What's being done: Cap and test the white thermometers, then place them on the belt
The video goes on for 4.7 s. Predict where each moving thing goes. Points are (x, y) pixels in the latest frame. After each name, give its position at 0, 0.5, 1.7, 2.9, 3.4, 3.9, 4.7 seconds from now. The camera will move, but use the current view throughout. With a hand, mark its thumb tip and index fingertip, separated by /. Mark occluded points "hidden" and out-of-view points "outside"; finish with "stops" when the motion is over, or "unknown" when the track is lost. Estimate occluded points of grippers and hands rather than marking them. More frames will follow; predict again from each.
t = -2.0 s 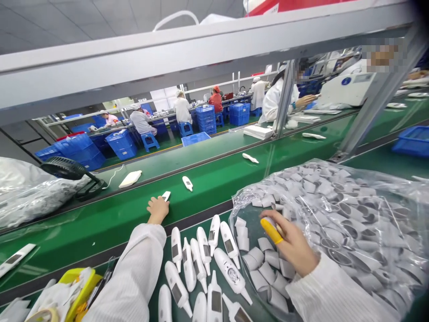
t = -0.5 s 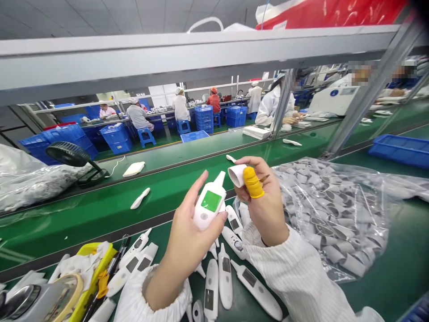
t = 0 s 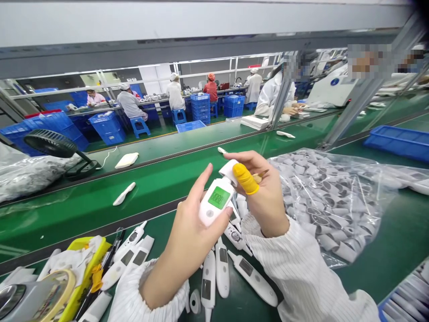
white thermometer: (217, 200) (216, 192) (197, 189) (211, 189) (206, 190) (195, 184) (177, 176)
white probe cap: (229, 170) (226, 171) (200, 164) (213, 168) (207, 166) (195, 161) (179, 174)
left hand: (229, 205)/(211, 165) (226, 196)/(211, 203) (198, 181)/(202, 167) (212, 205)/(200, 158) (209, 198)/(197, 156) (196, 191)/(183, 153) (175, 175)/(169, 174)
right hand: (223, 171)/(221, 161) (221, 168)/(217, 160) (213, 187)/(217, 196) (200, 203)/(215, 180) (230, 182)/(223, 174) (277, 197)/(270, 192) (274, 200)/(266, 190)

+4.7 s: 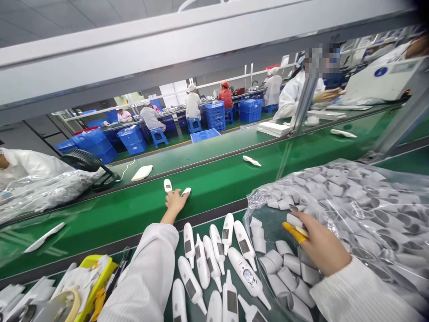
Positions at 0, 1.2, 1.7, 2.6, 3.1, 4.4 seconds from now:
white thermometer: (186, 192) (130, 231) stops
white thermometer: (168, 185) (187, 227) (219, 239) (219, 229) (203, 209) (205, 230)
white probe cap: (188, 190) (137, 222) stops
white probe cap: (295, 222) (264, 190) (230, 208) (230, 201) (211, 186) (214, 197)
left hand: (184, 192)/(178, 190) (187, 243)/(196, 215) (232, 255)/(208, 198) (228, 237)/(211, 241) (212, 220)/(205, 213) (203, 248)/(215, 209)
right hand: (300, 230)/(289, 215) (259, 195)/(264, 180) (215, 218)/(222, 203) (213, 214)/(218, 198) (218, 210)/(222, 188) (212, 228)/(202, 232)

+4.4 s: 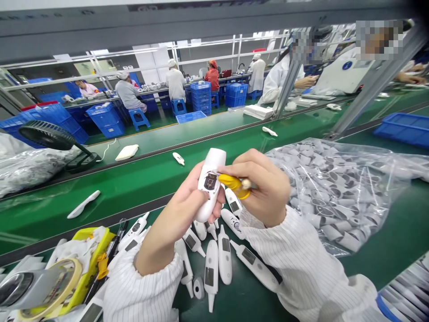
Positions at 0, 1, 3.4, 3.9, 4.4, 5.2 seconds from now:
white thermometer: (209, 185) (207, 177) (123, 184) stops
white thermometer: (178, 158) (178, 158) (124, 173) (149, 149) (201, 171) (221, 181)
white probe cap: (216, 158) (207, 153) (65, 201) stops
white probe cap: hidden hidden hidden (267, 170) (239, 148) (230, 156)
left hand: (212, 193)/(221, 164) (212, 189)/(211, 156) (129, 170)/(122, 172) (140, 140)/(148, 140) (209, 176)/(211, 161) (235, 188)/(210, 152)
right hand: (223, 172)/(216, 174) (212, 183)/(209, 187) unknown

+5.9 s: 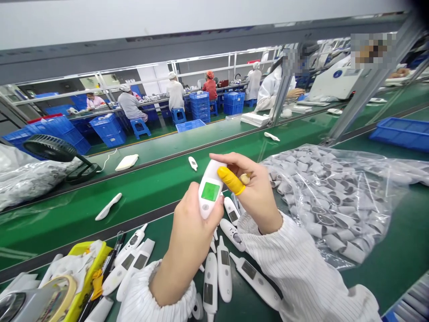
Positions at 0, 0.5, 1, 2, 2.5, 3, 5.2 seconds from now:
white thermometer: (210, 191) (186, 187) (192, 187) (198, 188) (198, 185) (194, 190) (3, 277)
white probe cap: (216, 168) (184, 161) (194, 165) (198, 166) (198, 167) (193, 165) (22, 260)
left hand: (218, 195)/(208, 204) (183, 174)/(191, 169) (194, 181)/(195, 166) (204, 199)/(191, 161) (208, 198)/(196, 161) (202, 199)/(192, 160) outside/(121, 319)
right hand: (216, 168)/(210, 157) (217, 178)/(217, 190) (208, 185)/(215, 198) (203, 195)/(200, 198) (191, 197)/(205, 182) (262, 185)/(254, 181) unknown

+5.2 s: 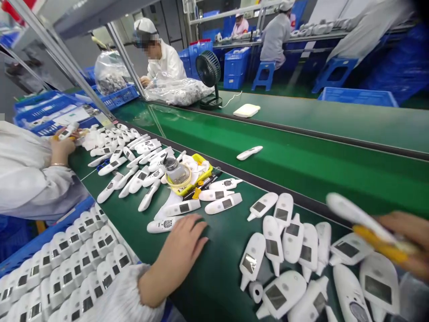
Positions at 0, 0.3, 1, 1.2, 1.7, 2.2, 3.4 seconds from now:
white thermometer: hidden (236, 296) (215, 263) stops
white thermometer: (163, 225) (163, 225) (163, 225) (167, 226) (167, 228) (190, 245) (231, 286)
left hand: (203, 236)/(207, 226) (168, 201)/(164, 189) (168, 202)/(168, 195) (168, 227)/(172, 219) (171, 233)/(173, 224) (191, 232)/(209, 226) (232, 278)/(235, 227)

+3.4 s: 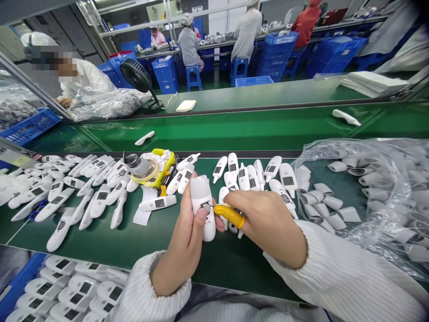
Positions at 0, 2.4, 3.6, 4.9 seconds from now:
white thermometer: (203, 207) hidden (222, 122) (222, 122)
white thermometer: (346, 117) (346, 117) (287, 96) (366, 126)
right hand: (222, 201)/(233, 213) (234, 146)/(227, 141) (278, 106)/(277, 107) (343, 110)/(324, 118)

